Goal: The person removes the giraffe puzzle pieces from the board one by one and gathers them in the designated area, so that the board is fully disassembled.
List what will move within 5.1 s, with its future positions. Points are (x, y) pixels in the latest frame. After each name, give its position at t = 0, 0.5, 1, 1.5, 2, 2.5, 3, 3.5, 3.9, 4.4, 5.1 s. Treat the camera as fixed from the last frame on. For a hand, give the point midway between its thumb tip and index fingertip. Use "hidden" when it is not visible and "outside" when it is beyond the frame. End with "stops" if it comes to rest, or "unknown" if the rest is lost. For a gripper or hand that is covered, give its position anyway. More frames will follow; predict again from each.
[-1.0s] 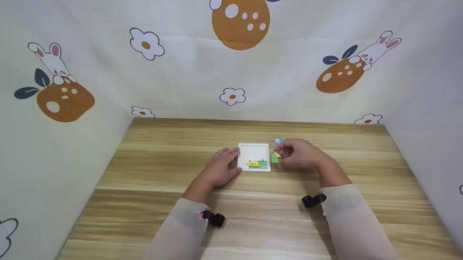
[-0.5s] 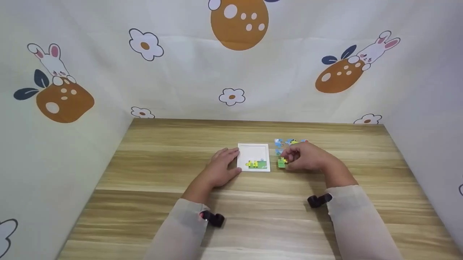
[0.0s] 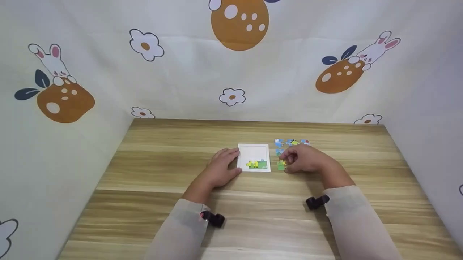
yellow and green giraffe-legs puzzle piece: (253, 165) (253, 165) (253, 165) (252, 164) (253, 165) (253, 164) (267, 156) (295, 155) (296, 162) (294, 166) hidden
right hand: (280, 168) (265, 162) (247, 163) (249, 168) (249, 169) (250, 168) (265, 159) (293, 158) (295, 165) (293, 168) (267, 163)

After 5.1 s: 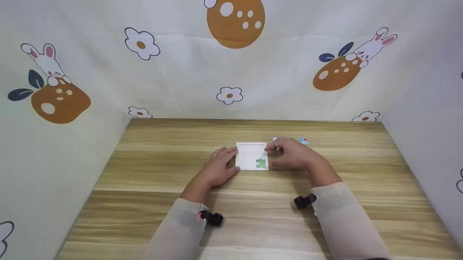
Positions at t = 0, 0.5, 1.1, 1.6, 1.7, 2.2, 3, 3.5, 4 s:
green corner puzzle piece: (260, 163) (260, 163) (261, 163) (260, 163) (260, 163) (260, 163) (257, 164) (276, 156) (308, 158)
right hand: (265, 161) (258, 167) (259, 168) (259, 166) (259, 166) (259, 166) (256, 168) (276, 160) (306, 162)

